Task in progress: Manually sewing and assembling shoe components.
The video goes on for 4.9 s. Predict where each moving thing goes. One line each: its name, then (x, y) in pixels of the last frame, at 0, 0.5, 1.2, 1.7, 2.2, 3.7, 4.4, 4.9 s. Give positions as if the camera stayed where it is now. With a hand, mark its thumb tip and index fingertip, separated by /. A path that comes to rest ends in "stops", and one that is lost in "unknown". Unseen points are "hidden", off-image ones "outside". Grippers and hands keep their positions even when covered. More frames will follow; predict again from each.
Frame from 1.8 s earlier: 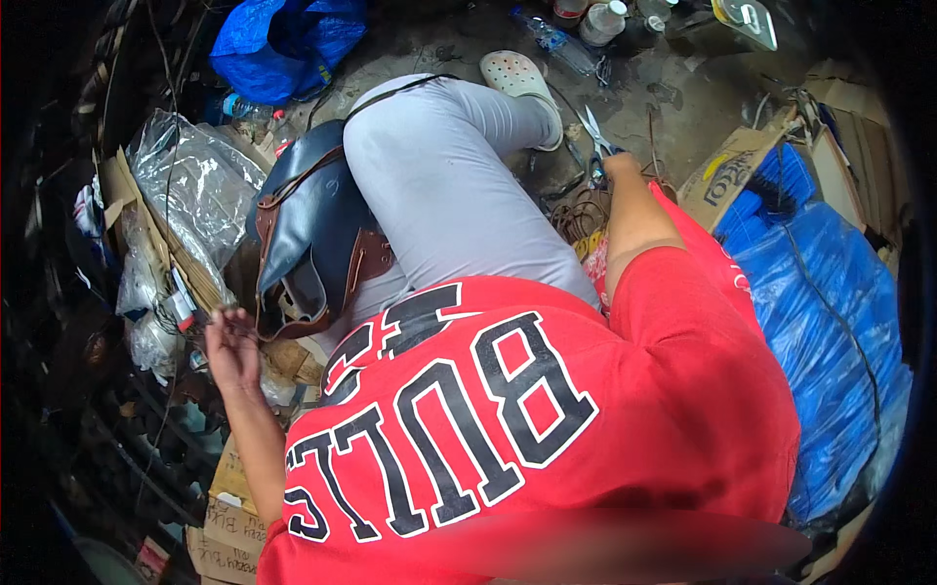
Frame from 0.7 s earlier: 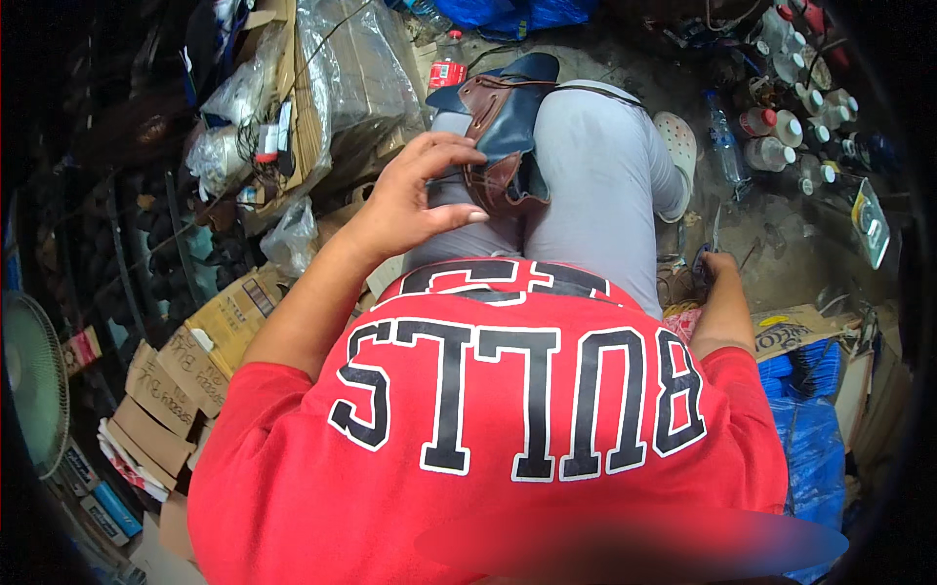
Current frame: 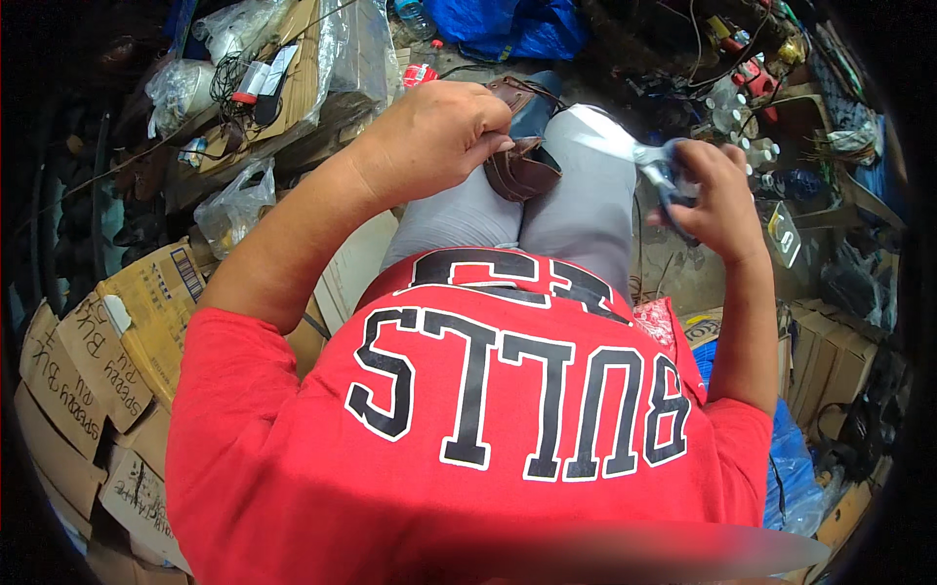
blue-handled scissors: (651, 158) (586, 154) (676, 139) (680, 242) (641, 262) hidden hidden hidden
navy and brown leather shoe upper: (524, 135) (521, 159) (517, 133) (517, 133) (517, 133) (640, 162) stops
left hand: (503, 143)/(491, 131) (515, 145)/(501, 137) outside/(189, 0) (219, 99)/(209, 98) (375, 101)/(361, 75) (583, 214)/(619, 203) stops
right hand: (661, 214)/(678, 154) (604, 207)/(611, 153) (673, 176)/(691, 160) (674, 246)/(676, 259) (640, 255)/(639, 269) (713, 139)/(710, 128) (727, 159)/(725, 145) (727, 168)/(722, 150)

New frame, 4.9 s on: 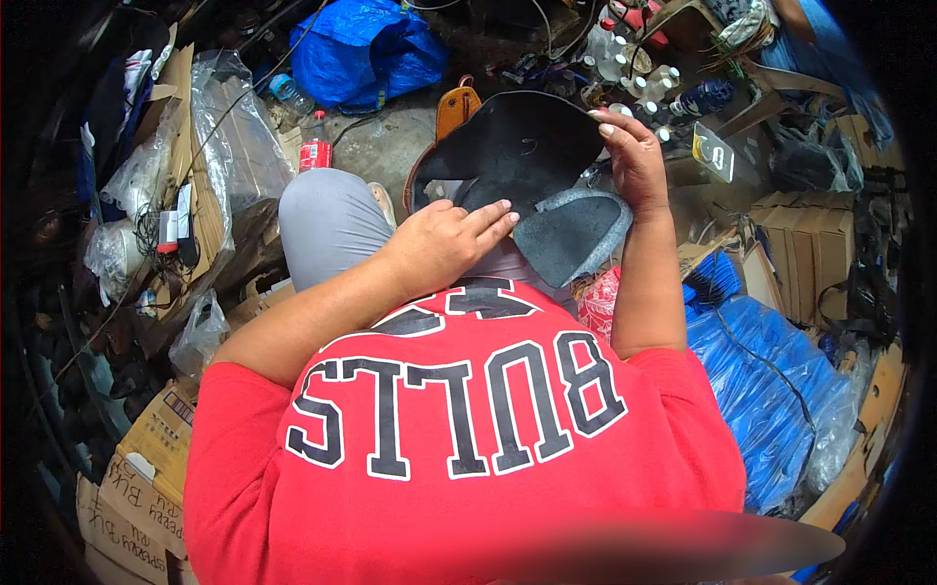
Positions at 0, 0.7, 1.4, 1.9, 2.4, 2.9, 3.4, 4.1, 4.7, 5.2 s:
navy and brown leather shoe upper: (520, 168) (526, 170) (498, 159) (408, 44) (187, 45) (131, 48) (250, 76) (132, 113) (93, 129) (72, 139)
left hand: (479, 243)/(510, 217) (488, 239)/(517, 209) (501, 239)/(524, 195) (381, 43)/outside unknown
right hand: (607, 130)/(596, 114) (615, 196)/(613, 185) (524, 260)/(522, 253) (569, 58)/(568, 31) (439, 30)/outside (460, 8)/outside (305, 37)/(332, 3) (405, 17)/(377, 56) (717, 121)/(708, 135) (771, 200)/(768, 206)

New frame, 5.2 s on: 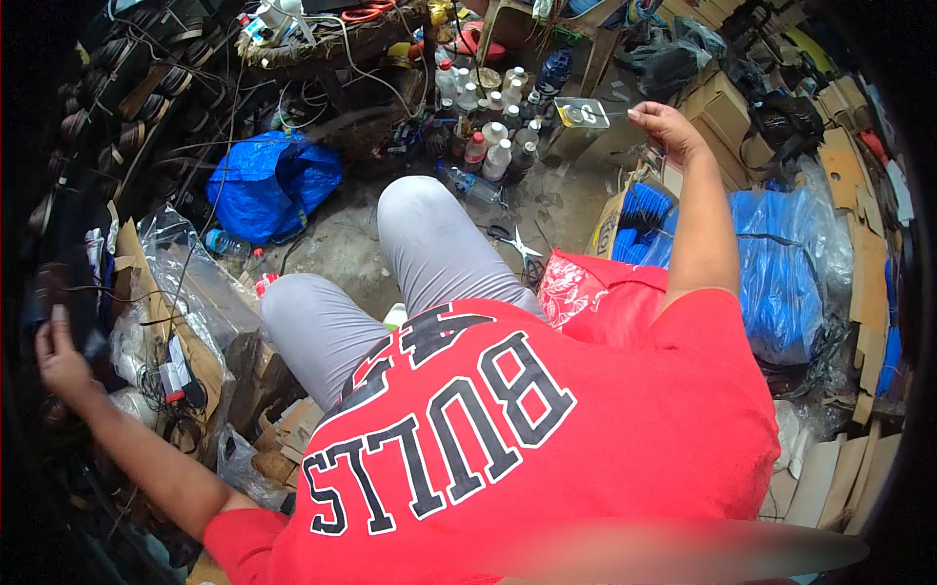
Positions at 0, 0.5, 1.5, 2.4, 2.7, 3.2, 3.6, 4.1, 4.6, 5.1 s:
navy and brown leather shoe upper: (61, 307) (351, 335) (367, 289) stops
lacing needle with cord: (622, 113) (372, 220) (331, 219) (316, 215) (324, 208) (326, 208) (327, 210) (328, 195) (325, 229) (333, 224)
left hand: (58, 312)/(60, 319) (316, 300)/(308, 282) (251, 282)/(271, 279) (293, 241)/(294, 235) (259, 238)/(265, 222) (319, 227)/(325, 216) (314, 240)/(318, 238) (291, 245)/(291, 228) (329, 278)/(332, 258) (332, 283)/(336, 265)
right hand: (625, 110)/(628, 116) (375, 236)/(377, 220) (344, 209)/(352, 208) (339, 196)/(348, 200) (339, 194)/(350, 201) (335, 198)/(349, 205) (344, 180)/(352, 183) (335, 184)/(333, 188) (333, 208)/(328, 217) (333, 207)/(327, 209)

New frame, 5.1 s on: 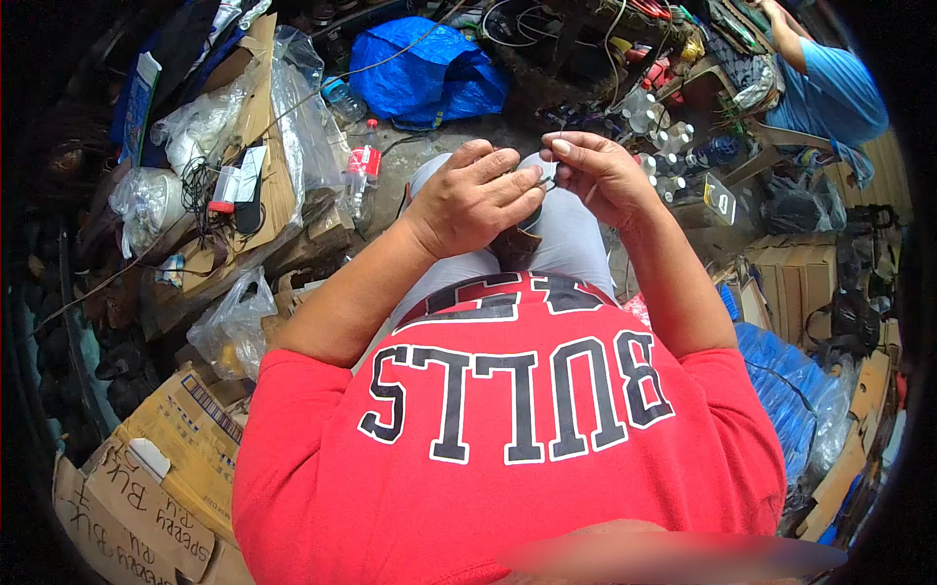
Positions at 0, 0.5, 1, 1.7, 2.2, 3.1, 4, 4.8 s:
blue-handled scissors: hidden hidden hidden hidden hidden (587, 274) (640, 235) (650, 118)
lacing needle with cord: (553, 154) (566, 122) (581, 132) (607, 149) (606, 152) (562, 132) (606, 127) (567, 79)
left hand: (517, 202)/(535, 190) (548, 132)/(562, 127) (562, 130)/(572, 158) (596, 146)/(596, 162) (596, 154)/(592, 159) (552, 137)/(550, 140) (588, 135)/(590, 133) (559, 122)/(562, 85)
right hand: (562, 141)/(547, 136) (585, 111)/(580, 85) (612, 120)/(608, 109) (630, 143)/(622, 135) (638, 157)/(627, 141) (583, 295)/(585, 298) (631, 236)/(634, 238) (653, 146)/(637, 114)

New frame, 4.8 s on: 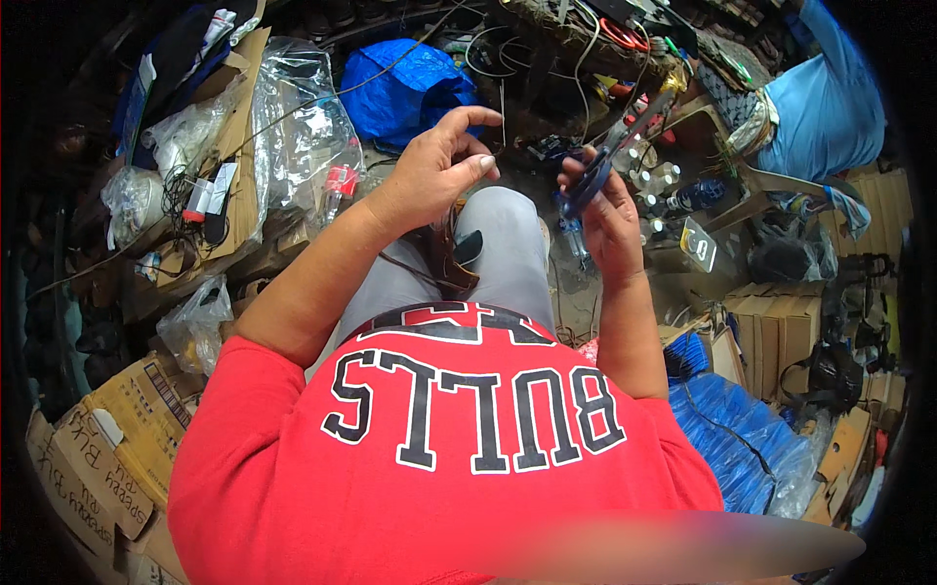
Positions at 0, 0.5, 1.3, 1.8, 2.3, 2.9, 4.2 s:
blue-handled scissors: (608, 158) (541, 234) (529, 211) (533, 208) (534, 206) (533, 210) (538, 199)
lacing needle with cord: (502, 117) (479, 112) (485, 157) (493, 160) (511, 170) (516, 169) (517, 157)
left hand: (488, 162)/(499, 123) (478, 154)/(478, 110) (494, 173)/(516, 136) (506, 174)/(532, 145) (512, 179)/(522, 179) (516, 174)/(522, 181) (517, 166)/(526, 179)
right hand: (598, 190)/(589, 153) (584, 281)/(524, 256) (572, 264)/(513, 243) (591, 260)/(509, 245) (597, 259)/(512, 234) (569, 254)/(515, 247) (558, 233)/(510, 238)

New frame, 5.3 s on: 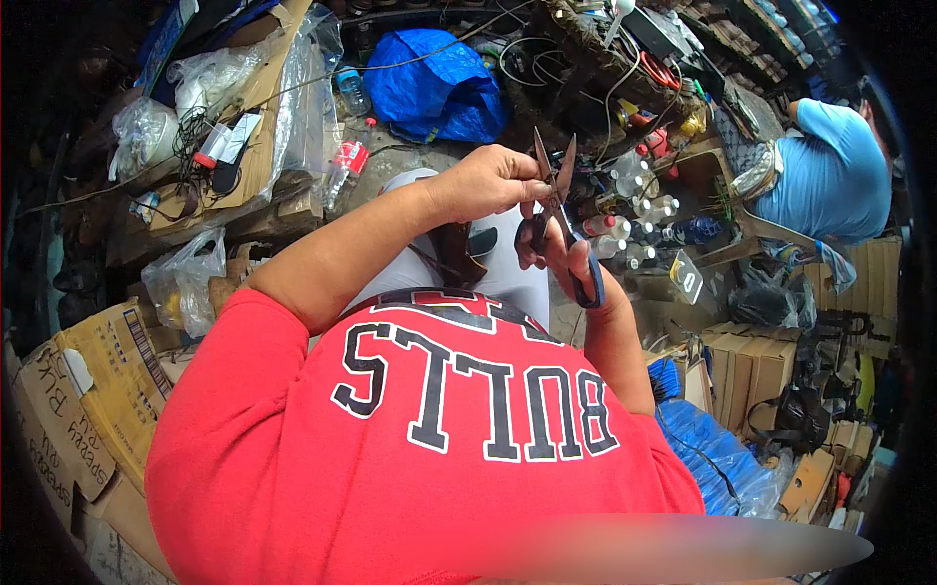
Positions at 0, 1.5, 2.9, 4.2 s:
blue-handled scissors: (558, 209) (533, 180) (564, 317) hidden
navy and brown leather shoe upper: (464, 252) (464, 252) (464, 252) (369, 223)
lacing needle with cord: (549, 181) (213, 117) (233, 107) hidden
left hand: (549, 189)/(548, 201) (181, 135)/(194, 124) (238, 119)/(231, 108) (274, 210)/(288, 211)
right hand: (591, 249)/(525, 233) (503, 213)/(508, 194) (560, 309)/(563, 318) (461, 184)/(464, 159)

